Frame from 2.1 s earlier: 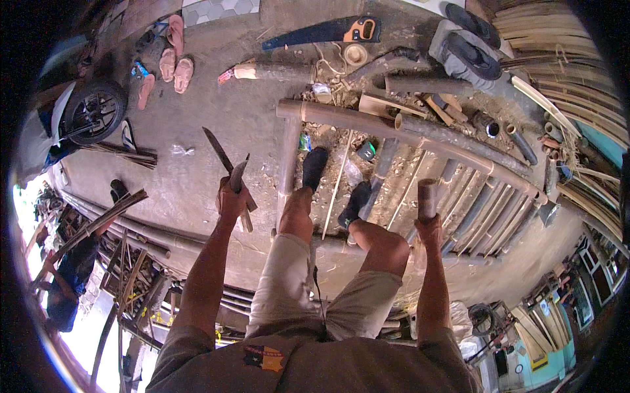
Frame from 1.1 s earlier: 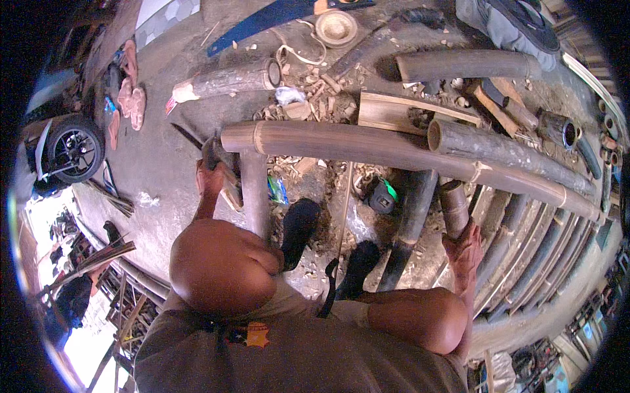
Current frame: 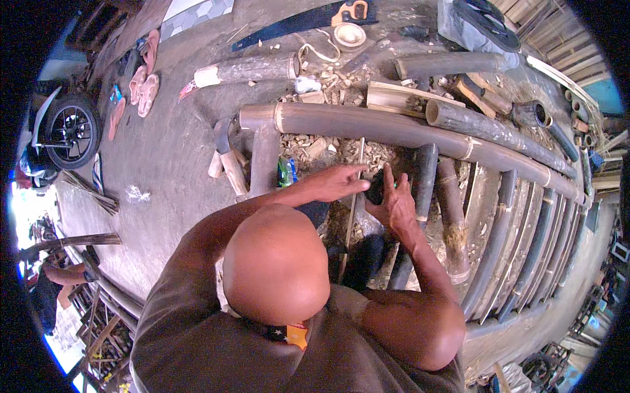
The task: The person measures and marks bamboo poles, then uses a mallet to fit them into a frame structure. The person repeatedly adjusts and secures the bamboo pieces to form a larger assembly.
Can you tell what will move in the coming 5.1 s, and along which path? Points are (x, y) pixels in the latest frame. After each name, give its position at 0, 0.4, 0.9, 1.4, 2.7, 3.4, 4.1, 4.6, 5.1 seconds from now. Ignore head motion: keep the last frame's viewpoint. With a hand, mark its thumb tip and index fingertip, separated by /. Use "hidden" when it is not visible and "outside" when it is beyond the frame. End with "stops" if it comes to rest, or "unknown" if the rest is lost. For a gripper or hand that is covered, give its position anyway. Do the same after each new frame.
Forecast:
green and black tape measure: (377, 187) (358, 170) (335, 159) (396, 139) (388, 133) (390, 133) (403, 165) (377, 226) (368, 224)
left hand: (365, 186)/(361, 174) (348, 157)/(359, 156) (326, 152)/(329, 152) (245, 113)/(248, 116) (309, 120)/(304, 98) (318, 122)/(315, 104) (316, 121)/(305, 79) (314, 120)/(305, 110) (312, 118)/(304, 106)
right hand: (368, 207)/(386, 165) (359, 164)/(367, 146) (330, 171)/(333, 138) (396, 150)/(392, 120) (388, 144)/(386, 116) (389, 143)/(388, 116) (393, 172)/(402, 152) (370, 232)/(385, 211) (371, 221)/(385, 203)

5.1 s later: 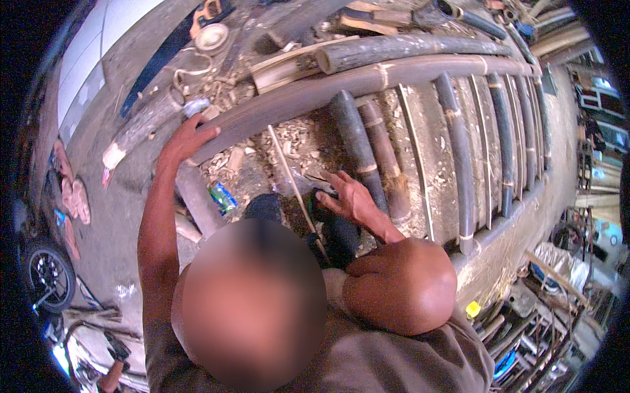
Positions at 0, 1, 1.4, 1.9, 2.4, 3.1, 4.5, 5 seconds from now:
curved knife with brown handle: (379, 15) (379, 15) (372, 18) (363, 47) (237, 148) (247, 150) (232, 147) (235, 147)
right hand: (324, 195)/(328, 171) (398, 67)/(407, 48) (374, 26)/(372, 13) (356, 59)/(353, 52) (241, 152)/(247, 150) (252, 161)/(258, 162) (235, 153)/(243, 152) (236, 153)/(243, 153)

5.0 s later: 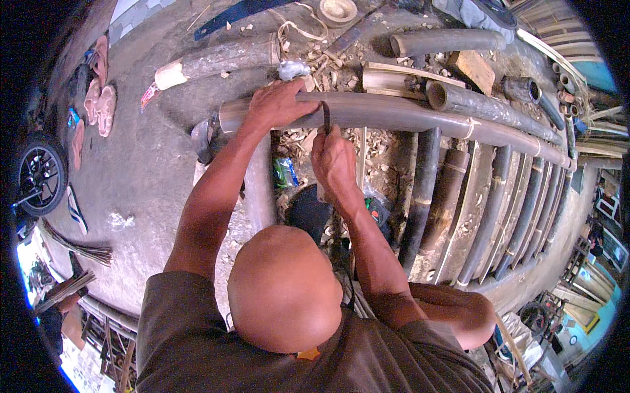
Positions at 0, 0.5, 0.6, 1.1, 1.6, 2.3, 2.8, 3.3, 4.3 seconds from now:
curved knife with brown handle: (327, 133) (325, 141) (327, 168) (404, 175) (432, 209) (438, 180) (435, 162) stops
short grey bamboo tube: (449, 41) (449, 41) (449, 41) (449, 41) (449, 41) (449, 41) (449, 41) (449, 44) (359, 56)
left hand: (316, 108)/(297, 93) (315, 108)/(294, 91) (313, 107)/(295, 91) (336, 138)/(348, 106) (308, 166)/(306, 142) (276, 116)/(262, 88) (406, 63)/(404, 30) (426, 62)/(411, 39) (374, 88)/(338, 34)
right hand: (320, 137)/(324, 139) (318, 149)/(324, 150) (324, 168)/(328, 169) (403, 185)/(408, 175) (436, 191)/(438, 182) (432, 186)/(437, 180) (424, 168)/(435, 156) (417, 169)/(429, 155) (423, 161)/(433, 150)

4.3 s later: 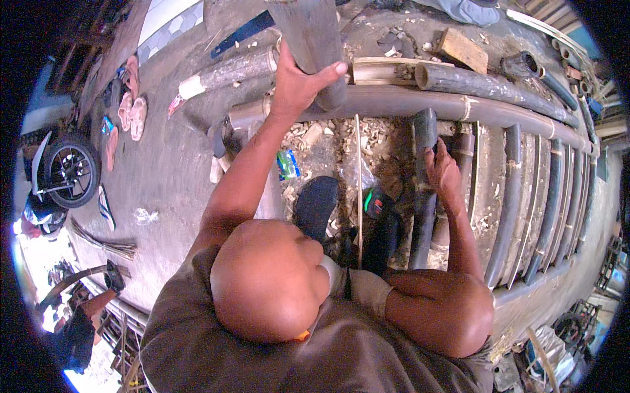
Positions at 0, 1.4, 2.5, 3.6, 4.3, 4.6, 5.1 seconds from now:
curved knife with brown handle: (436, 152) (448, 161) (443, 183) (461, 199) (357, 134) (357, 121) (384, 157)
short grey bamboo tube: (315, 39) (321, 49) (316, 42) (315, 43) (319, 53) (319, 44) (262, 69)
left hand: (345, 69)/(312, 33) (349, 73)/(316, 37) (343, 74)/(317, 44) (347, 76)/(316, 44) (347, 90)/(317, 57) (348, 82)/(317, 49) (252, 82)/(255, 48)
right hand: (428, 150)/(439, 140) (444, 162)/(449, 158) (441, 184)/(444, 185) (459, 193)/(455, 182) (352, 143)/(358, 145) (355, 132)/(361, 135) (385, 172)/(390, 152)

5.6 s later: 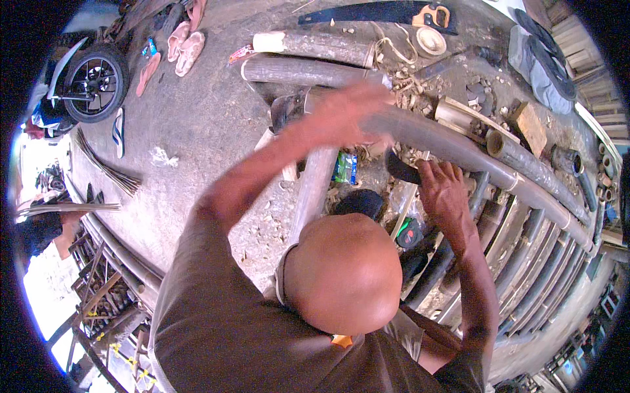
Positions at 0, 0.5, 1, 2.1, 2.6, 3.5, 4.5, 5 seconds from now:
thick brown bamboo mallet: (498, 238) (498, 238) (498, 238) (487, 247) (547, 260) (546, 248) (553, 270) (572, 320)
wide gouge chisel with wooden handle: (285, 138) (285, 138) (285, 138) (288, 135) (470, 55) (584, 141) (501, 191) (469, 163)
curved knife with brown handle: (413, 175) (384, 160) (404, 71) (411, 72) stops
left hand: (379, 140)/(391, 95) (393, 172)/(394, 145) (404, 86)/(401, 66) (276, 149)/(290, 137) (405, 30)/(394, 18) (585, 151)/(575, 133) (490, 194)/(510, 183) (470, 181)/(476, 150)
right hand: (425, 184)/(421, 163) (419, 181)/(414, 157) (495, 246)/(507, 233) (451, 273)/(475, 268) (502, 264)/(512, 273) (496, 263)/(509, 269) (520, 264)/(526, 266) (521, 341)/(541, 322)

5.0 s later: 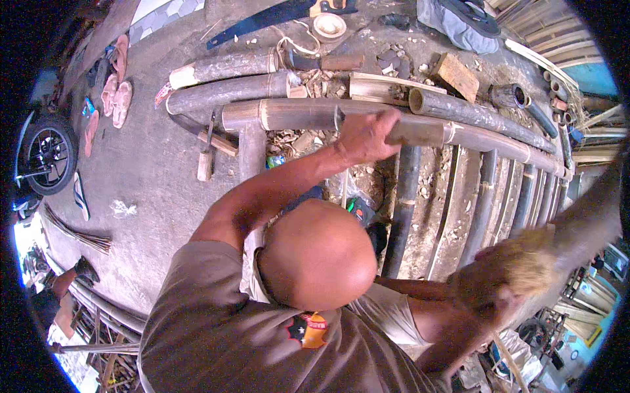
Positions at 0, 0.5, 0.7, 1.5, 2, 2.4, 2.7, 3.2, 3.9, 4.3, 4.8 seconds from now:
thick brown bamboo mallet: (541, 251) (474, 196) (473, 192) (516, 201) (547, 220) (535, 210) (546, 208) (550, 231) (466, 197) (416, 239) (454, 152)
wide gouge chisel with wooden handle: (389, 129) (390, 125) (391, 123) (389, 115) (387, 116) (385, 116) (384, 118) (381, 120) (376, 121) (378, 124) (311, 33)
left hand: (397, 146)/(394, 114) (399, 141)/(393, 119) (399, 140)/(394, 117) (398, 131)/(391, 109) (399, 130)/(391, 110) (396, 133)/(389, 112) (392, 130)/(385, 111) (389, 131)/(381, 112) (388, 135)/(379, 117) (387, 130)/(379, 113) (340, 27)/(332, 28)
right hand: (502, 285)/(523, 259) (438, 236)/(458, 224) (436, 232)/(457, 218) (474, 219)/(489, 212) (507, 197)/(506, 191) (499, 198)/(500, 194) (522, 215)/(525, 212) (521, 211)/(517, 206) (448, 225)/(460, 211) (403, 268)/(418, 246) (445, 190)/(463, 173)

